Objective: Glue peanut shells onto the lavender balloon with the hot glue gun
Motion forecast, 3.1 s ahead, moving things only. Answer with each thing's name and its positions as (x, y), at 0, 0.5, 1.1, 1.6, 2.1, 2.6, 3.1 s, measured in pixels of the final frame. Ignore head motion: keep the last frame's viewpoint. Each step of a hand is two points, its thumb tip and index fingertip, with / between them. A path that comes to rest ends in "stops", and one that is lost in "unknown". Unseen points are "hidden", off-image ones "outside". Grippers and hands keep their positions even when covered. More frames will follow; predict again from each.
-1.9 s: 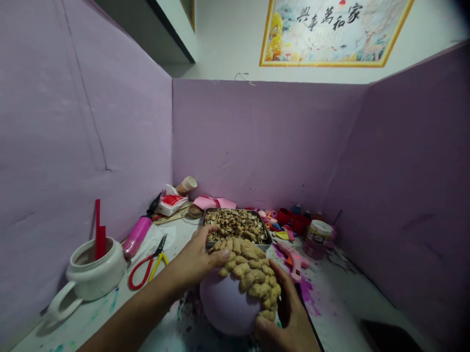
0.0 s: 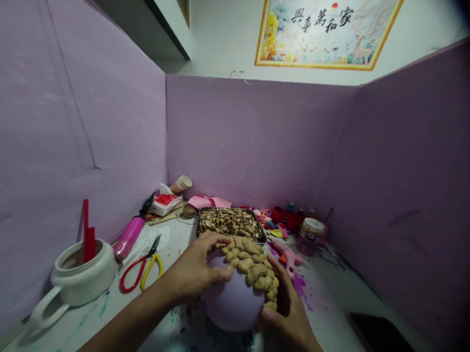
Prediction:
lavender balloon with peanut shells: (237, 286) (238, 286) (239, 284) (239, 287) (240, 286) (230, 284) (165, 256)
left hand: (227, 275)/(233, 243) (229, 276)/(233, 243) (228, 268)/(238, 266) (225, 270)/(239, 267) (230, 269)/(238, 265) (223, 259)/(228, 251) (171, 221)/(176, 216)
right hand: (271, 312)/(268, 258) (270, 316)/(267, 260) (270, 315)/(268, 260) (263, 313)/(267, 260) (264, 313)/(266, 260) (259, 308)/(257, 257) (189, 261)/(197, 231)

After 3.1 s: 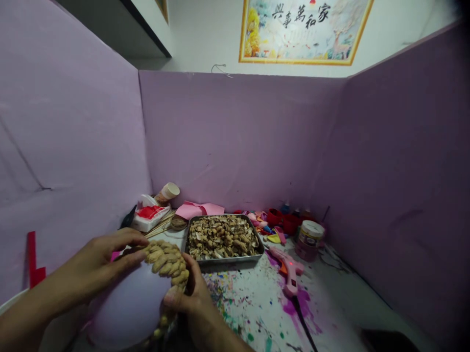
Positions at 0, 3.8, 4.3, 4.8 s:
lavender balloon with peanut shells: (140, 299) (155, 283) stops
peanut shell: hidden (243, 333) (234, 336) (230, 327)
left hand: (145, 252)/(154, 242) (242, 325)/(237, 335) (235, 333)/(230, 334) (227, 325)/(227, 326)
right hand: (170, 305)/(184, 254) (250, 324)/(251, 321) (259, 305)/(251, 308) (285, 275)/(292, 291)

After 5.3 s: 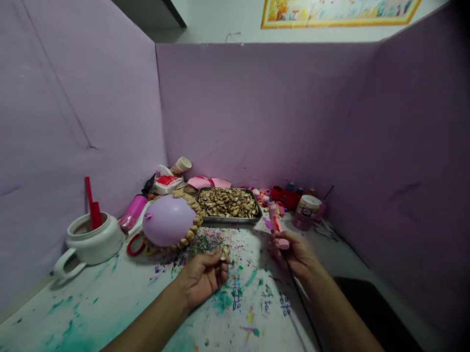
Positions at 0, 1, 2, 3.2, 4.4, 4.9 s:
pink hot glue gun: (276, 229) (257, 232) (256, 232) (257, 250) (258, 247) (259, 247)
peanut shell: (225, 254) (228, 252) (234, 261) (219, 246) stops
left hand: (222, 251)/(222, 251) (226, 256)/(225, 252) (234, 264)/(237, 267) (217, 247)/(216, 249) stops

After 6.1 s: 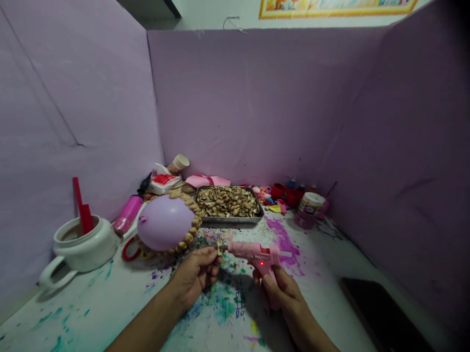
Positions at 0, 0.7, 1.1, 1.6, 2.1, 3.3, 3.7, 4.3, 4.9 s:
lavender balloon with peanut shells: (168, 223) (168, 223) (168, 223) (168, 223) (168, 223) (168, 223) (168, 223) (168, 225) (211, 236)
pink hot glue gun: (259, 257) (258, 259) (259, 258) (258, 259) (258, 259) (275, 238) (278, 238) stops
peanut shell: (219, 248) (217, 249) (214, 246) (214, 245) (214, 245) (217, 248) (175, 216) (131, 187) (164, 203)
left hand: (218, 251)/(216, 256) (219, 249)/(212, 253) (217, 246)/(209, 248) (217, 247)/(210, 247) (216, 245)/(210, 247) (220, 246)/(212, 253) (176, 218)/(180, 223) (135, 191)/(131, 189) (163, 208)/(161, 205)
right hand: (263, 273)/(256, 278) (263, 275)/(254, 279) (264, 274)/(254, 274) (262, 275)/(253, 272) (262, 274)/(252, 264) (274, 247)/(266, 256) unknown

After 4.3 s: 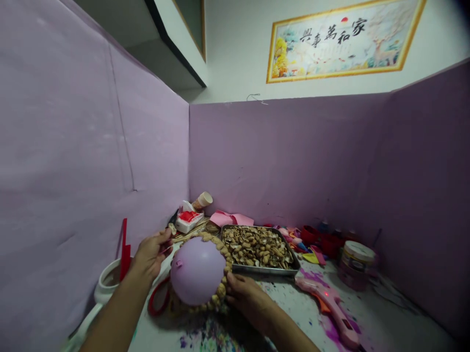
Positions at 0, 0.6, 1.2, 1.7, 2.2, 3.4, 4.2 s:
lavender balloon with peanut shells: (200, 272) (250, 294) (259, 305) (259, 306) (264, 311) (271, 315) (273, 316)
peanut shell: (171, 229) (203, 249) (217, 261) (218, 269) (223, 272) (245, 304) (254, 306)
left hand: (174, 232)/(171, 231) (201, 254)/(201, 252) (219, 267)/(216, 266) (219, 272)/(217, 271) (224, 276)/(223, 275) (245, 312)/(246, 320) (248, 309)/(252, 325)
right hand: (228, 275)/(220, 278) (295, 345)/(283, 283) (306, 347)/(292, 289) (301, 349)/(299, 286) (300, 351)/(305, 287) outside/(308, 291) outside/(310, 292)

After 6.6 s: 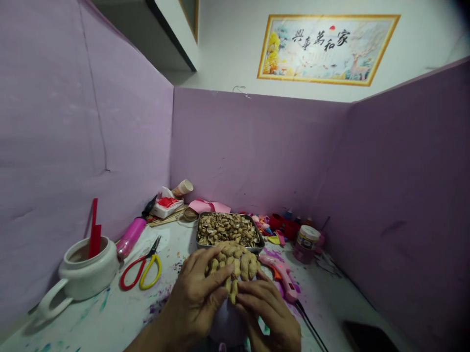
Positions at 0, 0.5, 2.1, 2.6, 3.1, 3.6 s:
lavender balloon with peanut shells: (231, 290) (234, 291) (175, 221) (180, 226) (182, 217) (180, 211)
left hand: (221, 289)/(236, 267) (220, 288)/(234, 264) (155, 208)/(162, 203) (166, 225)/(168, 209) (172, 232)/(175, 213) (172, 236)/(172, 218)
right hand: (243, 305)/(237, 301) (241, 305)/(244, 292) (198, 204)/(187, 206) (235, 211)/(232, 211) (240, 239)/(231, 245) (220, 232)/(215, 232)

